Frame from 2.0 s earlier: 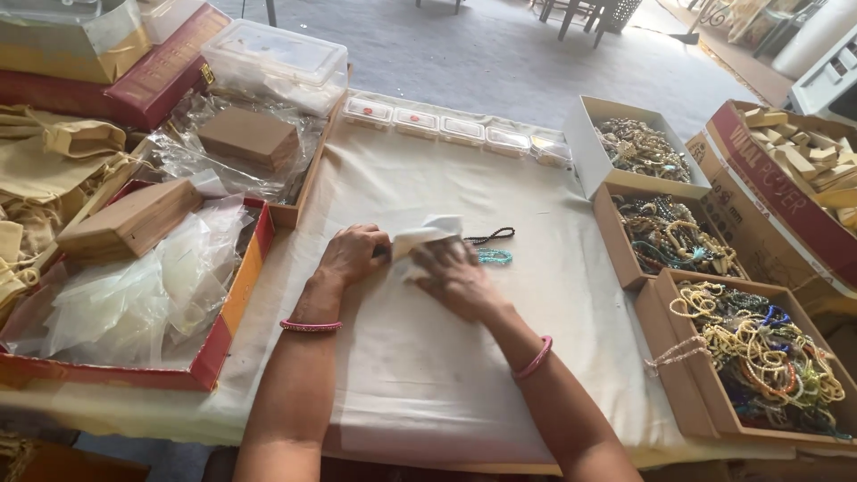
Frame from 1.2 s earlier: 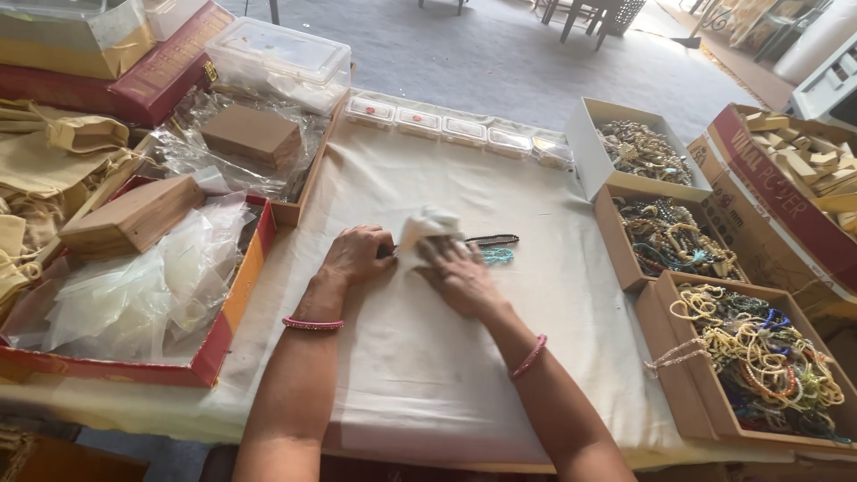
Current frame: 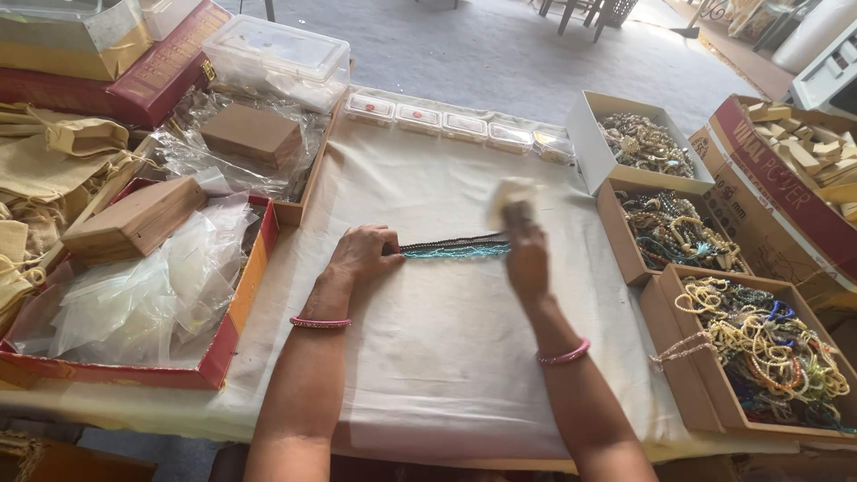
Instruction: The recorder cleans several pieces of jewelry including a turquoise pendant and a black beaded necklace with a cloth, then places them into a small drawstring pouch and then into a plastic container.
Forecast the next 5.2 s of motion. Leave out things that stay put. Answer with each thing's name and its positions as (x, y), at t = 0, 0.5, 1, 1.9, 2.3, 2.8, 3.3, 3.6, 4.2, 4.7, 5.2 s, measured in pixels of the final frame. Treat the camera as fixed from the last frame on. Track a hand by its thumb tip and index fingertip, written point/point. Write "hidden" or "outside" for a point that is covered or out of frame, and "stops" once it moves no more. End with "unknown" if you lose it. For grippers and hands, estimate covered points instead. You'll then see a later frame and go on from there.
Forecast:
white cleaning cloth: (512, 202) (499, 225) (427, 224) (563, 247) stops
bunch of turquoise and black bead necklaces: (453, 248) (439, 250) (479, 249) (442, 248) (433, 255) (436, 245) (448, 246) (439, 242) (422, 255) (436, 241) (409, 226)
left hand: (403, 260)/(396, 255) (401, 261)/(396, 256) (401, 258)/(396, 251) (402, 258)/(401, 249) (405, 257)/(407, 249) (411, 240)/(418, 252) (430, 242)/(420, 267) (410, 213)/(413, 237) (422, 242)/(411, 253) (430, 226)/(425, 247) (407, 216)/(416, 219)
right hand: (515, 235)/(507, 207) (478, 241)/(486, 238) (415, 246)/(414, 239) (458, 253)/(453, 223) (449, 263)/(444, 248) (453, 244)/(444, 248) (447, 244)/(444, 233) (442, 243)/(448, 242) (415, 271)/(436, 263) (450, 227)/(440, 224) (422, 251)/(423, 240)

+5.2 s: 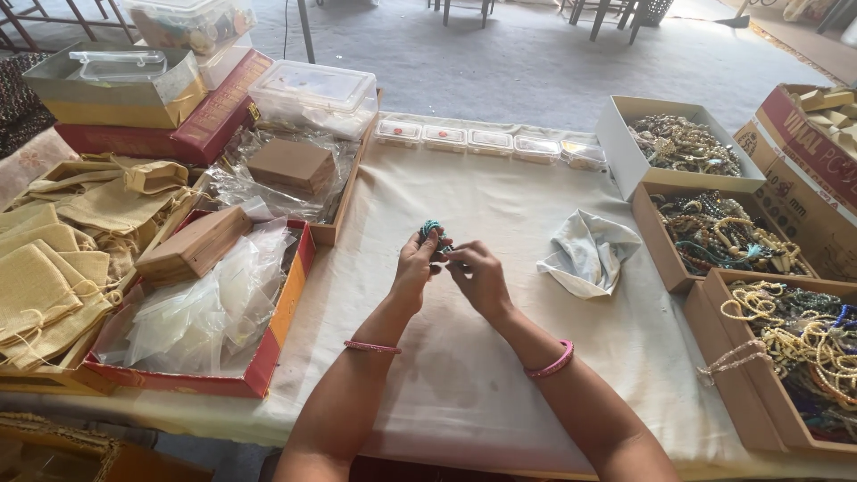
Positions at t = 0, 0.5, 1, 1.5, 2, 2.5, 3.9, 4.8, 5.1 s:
bunch of turquoise and black bead necklaces: (435, 241) (444, 261) (452, 257) (449, 254) (450, 256) (452, 257) (469, 241) stops
small clear plastic bag: hidden hidden hidden hidden hidden hidden hidden (288, 236) (284, 187)
left hand: (433, 232)/(442, 233) (438, 244)/(444, 260) (438, 242)/(447, 254) (435, 238)/(449, 254) (437, 238)/(448, 245) (441, 242)/(452, 248) (475, 277)/(473, 256) (296, 193)/(271, 196) (258, 152)/(252, 153)
right hand: (449, 264)/(450, 254) (438, 274)/(440, 262) (441, 268)/(441, 241) (441, 264)/(445, 240) (444, 267)/(448, 242) (448, 261)/(450, 240) (475, 234)/(469, 227) (476, 236)/(467, 233) (475, 237)/(465, 233)

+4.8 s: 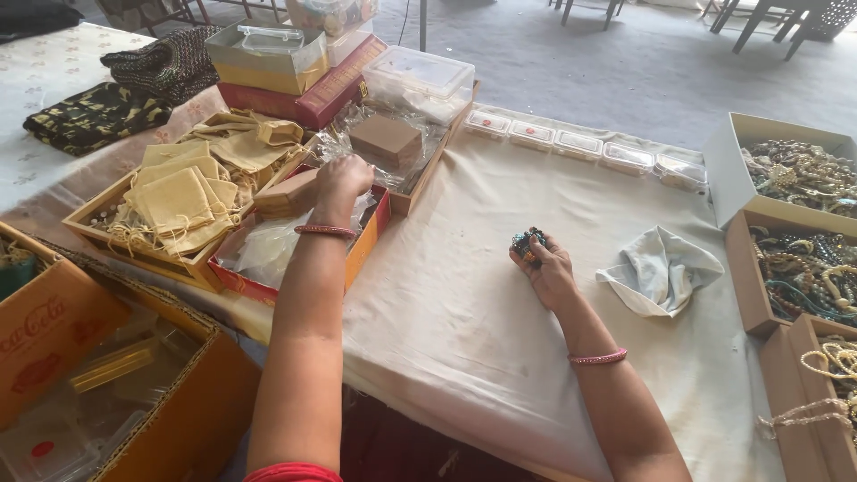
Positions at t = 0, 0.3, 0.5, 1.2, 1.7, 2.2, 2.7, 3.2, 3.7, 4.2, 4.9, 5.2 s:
bunch of turquoise and black bead necklaces: (530, 245) (527, 245) (527, 244) (568, 242) (550, 234) (500, 259) (495, 257) (500, 255) (497, 256) (496, 253) (504, 252) (493, 261)
small clear plastic bag: (362, 204) (365, 158) (393, 145) (489, 236) (514, 250) (502, 240) (499, 241) (509, 237) (492, 245) (495, 238) (506, 243) (488, 247)
left hand: (375, 166)/(355, 166) (348, 124)/(344, 124) (377, 120)/(368, 110) (511, 248)/(514, 245) (503, 247)/(506, 237) (496, 241)/(499, 232) (497, 230)/(499, 231) (502, 229)/(508, 225) (494, 231)/(495, 207) (487, 231)/(489, 212) (501, 236)/(505, 224) (502, 254)/(513, 224)
right hand: (535, 236)/(527, 232) (533, 237)/(525, 231) (533, 236)/(526, 231) (569, 234)/(575, 227) (553, 231)/(563, 214) (501, 268)/(495, 241) (500, 269)/(492, 246) (499, 265)/(493, 254) (507, 267)/(491, 246) (500, 262)/(493, 243) (500, 265)/(500, 253) (499, 271)/(492, 257)

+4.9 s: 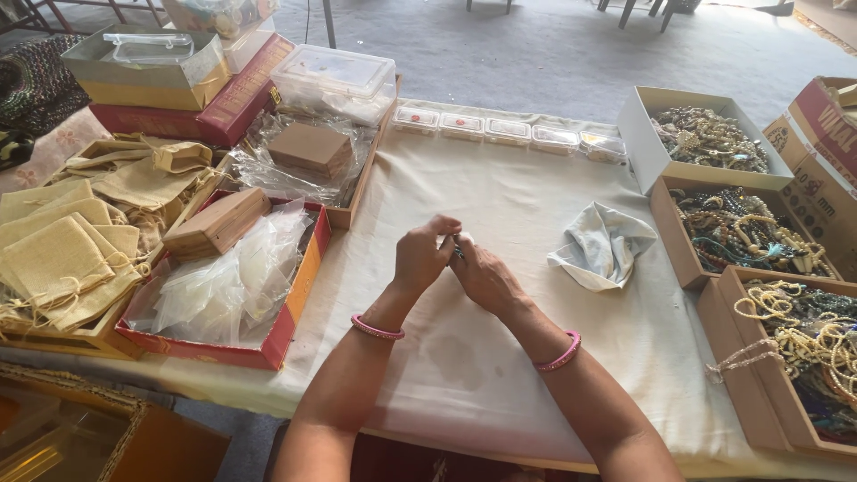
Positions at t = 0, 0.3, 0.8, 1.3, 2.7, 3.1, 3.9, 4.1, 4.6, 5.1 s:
bunch of turquoise and black bead necklaces: (457, 250) (447, 261) (441, 268) hidden (466, 262) (467, 263) (462, 253) (465, 249) (472, 242) (473, 246)
small clear plastic bag: (457, 241) (440, 248) (435, 262) (442, 257) (445, 257) (445, 262) (453, 252) (460, 246) (466, 237) (469, 244)
left hand: (451, 235)/(453, 222) (455, 253)/(461, 221) (437, 303)/(466, 239) (427, 279)/(446, 244) (460, 288)/(447, 242) (455, 298)/(460, 229) (460, 270)/(466, 212) (462, 268)/(467, 208) (464, 257)/(465, 209) (455, 237)/(458, 227)
right hand: (454, 264)/(452, 251) (454, 270)/(445, 257) (449, 275)/(435, 261) (454, 286)/(436, 276) (463, 258)/(459, 250) (460, 262)/(456, 257) (456, 259)/(454, 245) (458, 256)/(460, 235) (468, 241)/(477, 233) (464, 245)/(473, 231)

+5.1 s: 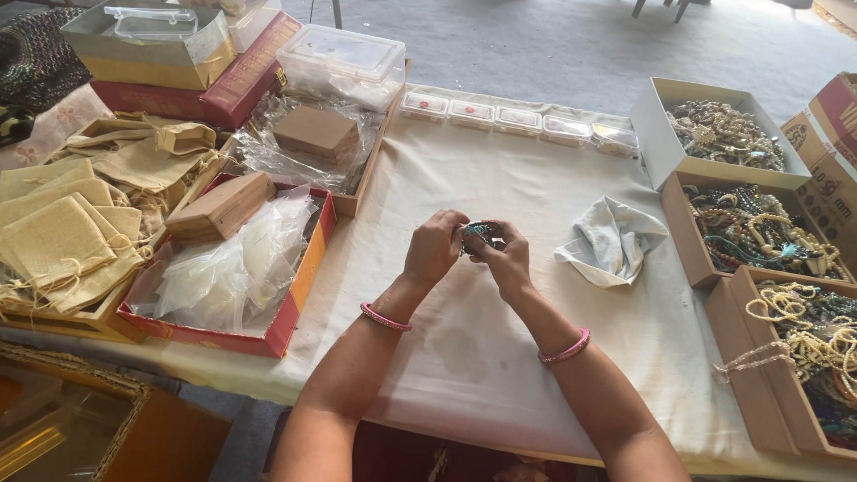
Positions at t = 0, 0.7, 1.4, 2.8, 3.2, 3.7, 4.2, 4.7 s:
left hand: (461, 229)/(464, 219) (466, 237)/(468, 220) (458, 231)/(464, 219) (456, 222)/(456, 222) (462, 227)/(460, 231) (467, 232)/(461, 230) (470, 241)/(463, 234) (474, 244)/(466, 241)

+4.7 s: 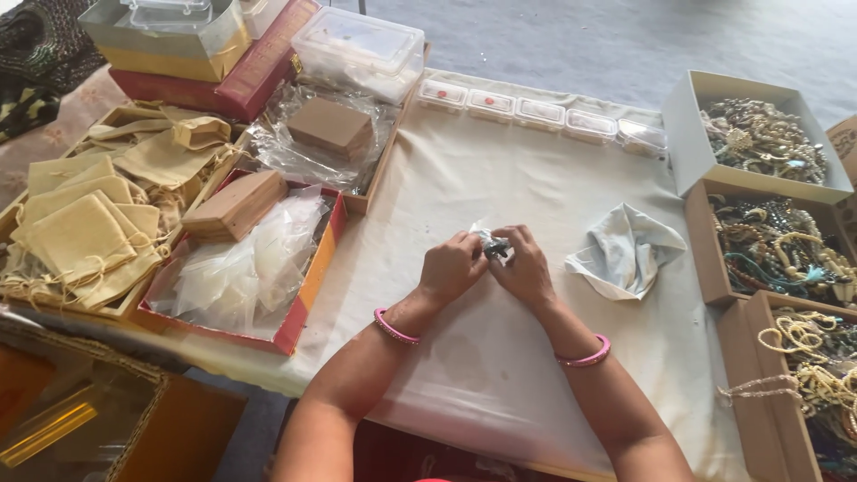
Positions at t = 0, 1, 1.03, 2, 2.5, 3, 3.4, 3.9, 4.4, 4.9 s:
bunch of turquoise and black bead necklaces: (494, 249) (488, 252) (489, 252) (486, 247) (490, 255) (485, 249) (481, 243) (498, 249) (501, 248) (506, 235)
left hand: (484, 254)/(477, 250) (482, 253)/(479, 240) (483, 253)/(481, 240) (476, 244)/(475, 235) (494, 248)/(486, 228) (502, 266)/(486, 212) (485, 236)/(481, 227) (468, 239)/(462, 235) (460, 243)/(457, 227) (450, 257)/(439, 237)
right hand: (490, 255)/(497, 235) (490, 258)/(494, 246) (492, 256)/(496, 246) (497, 245)/(496, 238) (495, 261)/(497, 248) (505, 244)/(503, 241) (491, 261)/(492, 246) (516, 242)/(532, 221) (482, 275)/(479, 240) (476, 271)/(483, 231)

